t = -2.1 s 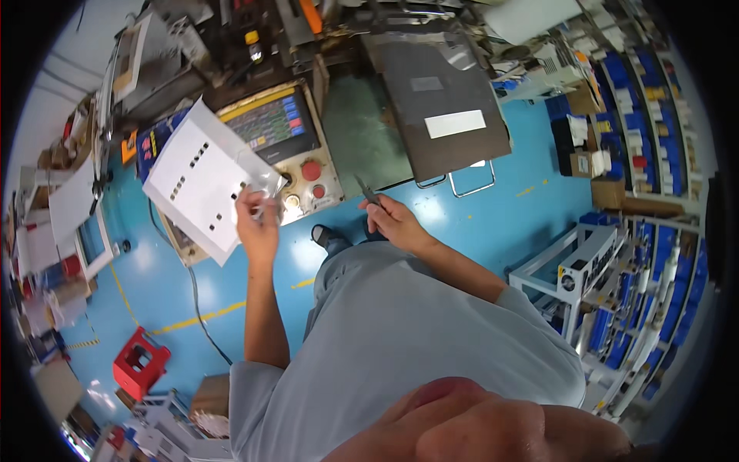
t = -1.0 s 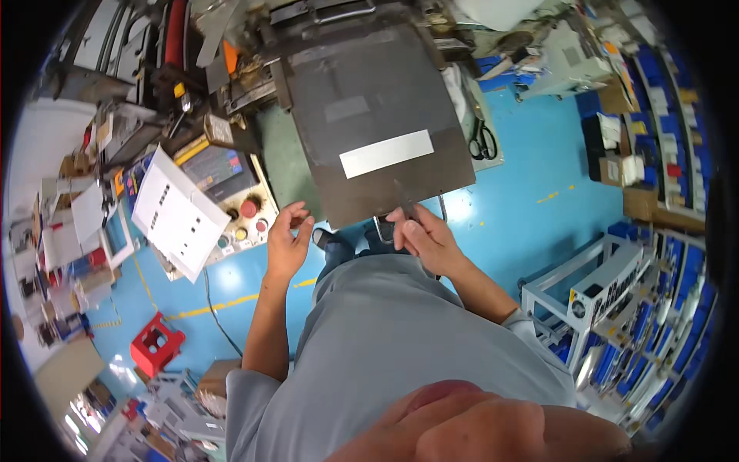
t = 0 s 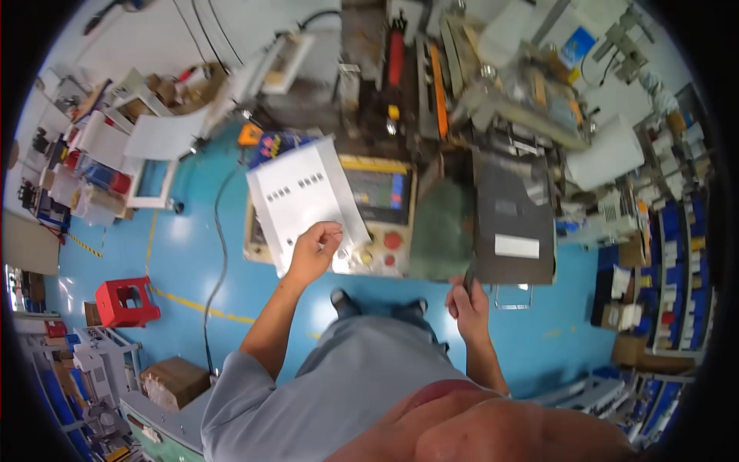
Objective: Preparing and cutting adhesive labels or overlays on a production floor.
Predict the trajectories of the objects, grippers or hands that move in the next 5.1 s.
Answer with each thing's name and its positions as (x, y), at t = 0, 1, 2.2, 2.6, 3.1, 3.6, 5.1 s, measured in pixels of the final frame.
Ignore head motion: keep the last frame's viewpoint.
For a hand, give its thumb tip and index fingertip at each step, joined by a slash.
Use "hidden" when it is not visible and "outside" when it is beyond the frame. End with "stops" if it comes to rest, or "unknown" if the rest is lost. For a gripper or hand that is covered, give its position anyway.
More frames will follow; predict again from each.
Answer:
white sheet with square cutouts: (304, 202) (304, 202) (304, 202) (304, 202) (304, 202) (304, 202) (382, 246)
black utility knife: (470, 277) (489, 322) (445, 303) (444, 304) (430, 284) (432, 270) (560, 291)
small piece of clear tape: hidden hidden hidden hidden (414, 299) (410, 290) (533, 294)
left hand: (338, 236)/(338, 228) (380, 232)/(383, 228) (396, 285)/(391, 281) (397, 282)/(398, 284) (411, 306)/(410, 307) (406, 304)/(401, 308) (373, 310)/(373, 295)
right hand: (458, 285)/(452, 280) (472, 329)/(467, 322) (442, 314)/(437, 311) (442, 316)/(437, 313) (421, 296)/(417, 289) (412, 292)/(415, 274) (536, 301)/(544, 291)

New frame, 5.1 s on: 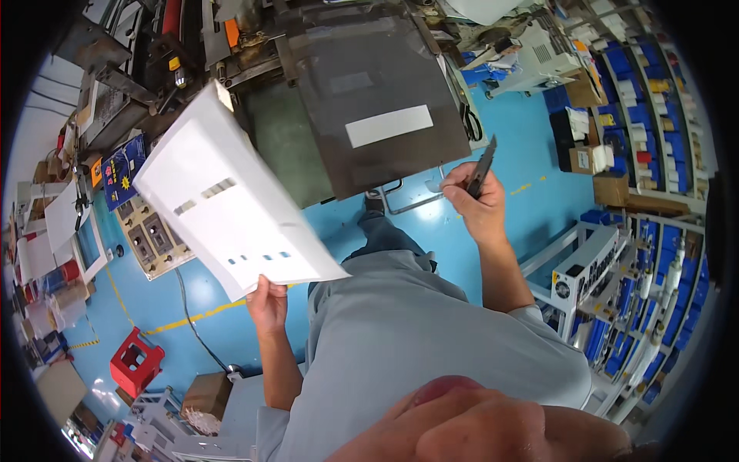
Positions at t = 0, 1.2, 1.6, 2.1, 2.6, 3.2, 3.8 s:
white sheet with square cutouts: (225, 206) (327, 128) stops
black utility knife: (482, 169) (512, 113) (515, 109) (497, 71) (489, 68) (449, 46) (445, 49)
clear plastic film: (364, 67) (364, 67) (364, 67) (364, 67) (404, 63) (408, 60) (406, 66)
small piece of clear tape: (439, 184) (488, 128) (491, 123) (474, 92) (468, 91) (432, 72) (439, 73)
left hand: (258, 273)/(254, 256) (443, 188)/(438, 184) (472, 155)/(466, 128) (471, 140)/(460, 112) (448, 111)/(448, 96) (441, 107)/(442, 91) (455, 206)/(454, 193)
right hand: (448, 191)/(454, 175) (492, 130)/(493, 117) (494, 124)/(495, 114) (480, 90)/(479, 79) (473, 90)/(473, 77) (441, 73)/(433, 58) (443, 69)/(429, 60)

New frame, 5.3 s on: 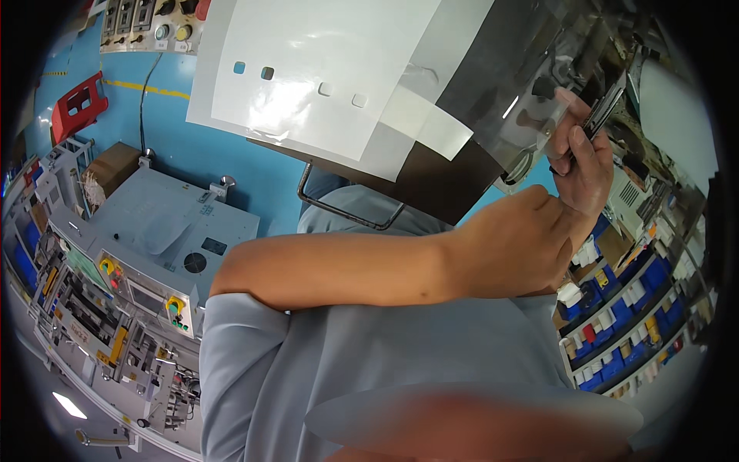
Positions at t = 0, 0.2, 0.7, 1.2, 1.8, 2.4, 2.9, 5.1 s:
black utility knife: (603, 110) (607, 98) (603, 93) (593, 114) (584, 104) (582, 94) (582, 71) (576, 71)
clear plastic film: (537, 87) (540, 86) (514, 62) (498, 50) (506, 52) (505, 48) (506, 46) hidden
small piece of clear tape: hidden hidden (546, 105) (539, 119) (527, 96) (526, 89) (539, 53) (540, 49)
left hand: (532, 251)/(541, 234) (535, 219)/(540, 195) (503, 166)/(505, 140) (493, 163)/(496, 133) (505, 153)/(503, 141) (492, 152)/(489, 142) (492, 153)/(486, 143) unknown
right hand: (581, 131)/(562, 93) (583, 114)/(565, 80) (564, 109)/(571, 76) (552, 140)/(558, 96) (540, 111)/(549, 85) (537, 105)/(545, 81) (549, 65)/(559, 55) (547, 63)/(560, 54)

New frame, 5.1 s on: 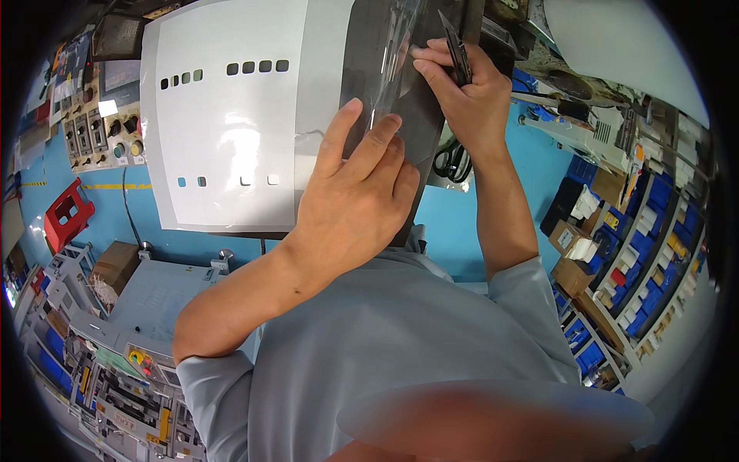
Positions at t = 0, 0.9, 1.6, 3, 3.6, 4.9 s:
black utility knife: (456, 52) (466, 39) (467, 47) (471, 29) (459, 36) (454, 32)
clear plastic film: hidden (396, 59) (396, 63) (398, 54) (384, 77) (379, 72)
small piece of clear tape: (412, 52) hidden hidden (421, 52) hidden (402, 41)
right hand: (423, 62)/(434, 45) (428, 59)/(442, 43) (422, 61)/(444, 39) (429, 46)/(439, 31) (421, 45)/(434, 33) (426, 40)/(441, 34)

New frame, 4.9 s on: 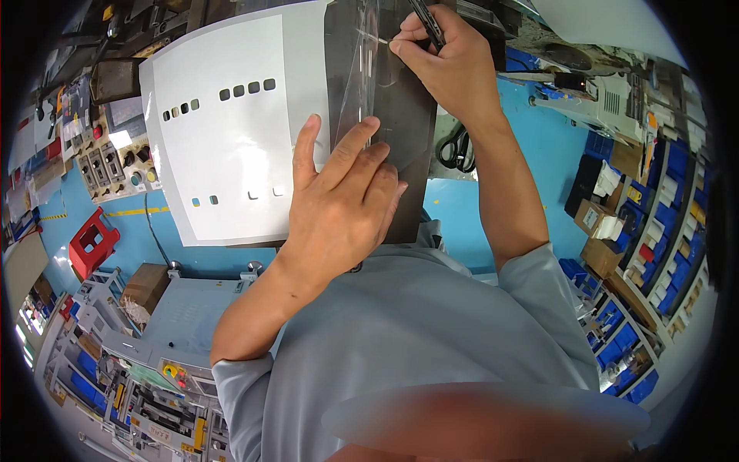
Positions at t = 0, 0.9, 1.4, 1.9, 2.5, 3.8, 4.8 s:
black utility knife: (427, 22) (423, 18) (447, 24) (465, 89) (426, 93) (419, 102) (478, 109)
clear plastic film: (361, 75) (363, 73) (364, 65) (404, 2) (370, 117) (351, 110) (347, 38)
left hand: (392, 185)/(380, 180) (392, 184)/(382, 178) (391, 181)/(380, 176) (395, 78)/(390, 75) (410, 41)/(392, 34) (399, 43)/(383, 40) (519, 27)/(501, 3)
right hand: (401, 35)/(416, 26) (402, 32)/(414, 22) (416, 48)/(425, 37) (449, 100)/(458, 87) (445, 116)/(447, 93) (437, 122)/(438, 99) (474, 123)/(482, 111)

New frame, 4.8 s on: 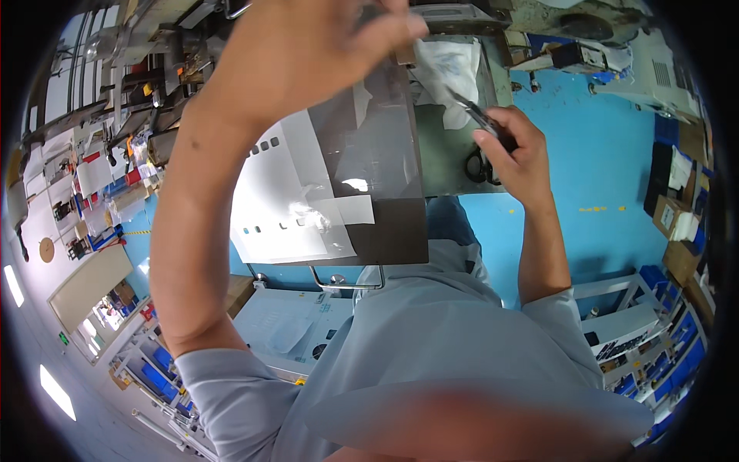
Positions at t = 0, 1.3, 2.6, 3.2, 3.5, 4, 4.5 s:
white sheet with square cutouts: (283, 179) (283, 179) (199, 184) (193, 187) (185, 208) (194, 232) (291, 205)
black utility knife: (479, 118) (469, 133) hidden hidden hidden hidden hidden
left hand: (422, 29)/(395, 14) (265, 182)/(232, 164) (209, 223)/(206, 215) (211, 224)/(203, 221) (208, 249)/(202, 243) (218, 293)/(208, 278) (269, 273)/(259, 253)
right hand: (478, 134)/(485, 119) (474, 143)/(469, 120) (361, 238)/(359, 219) (385, 217)/(385, 203) (361, 238)/(359, 226) (282, 303)/(266, 285) (375, 258)/(377, 221)

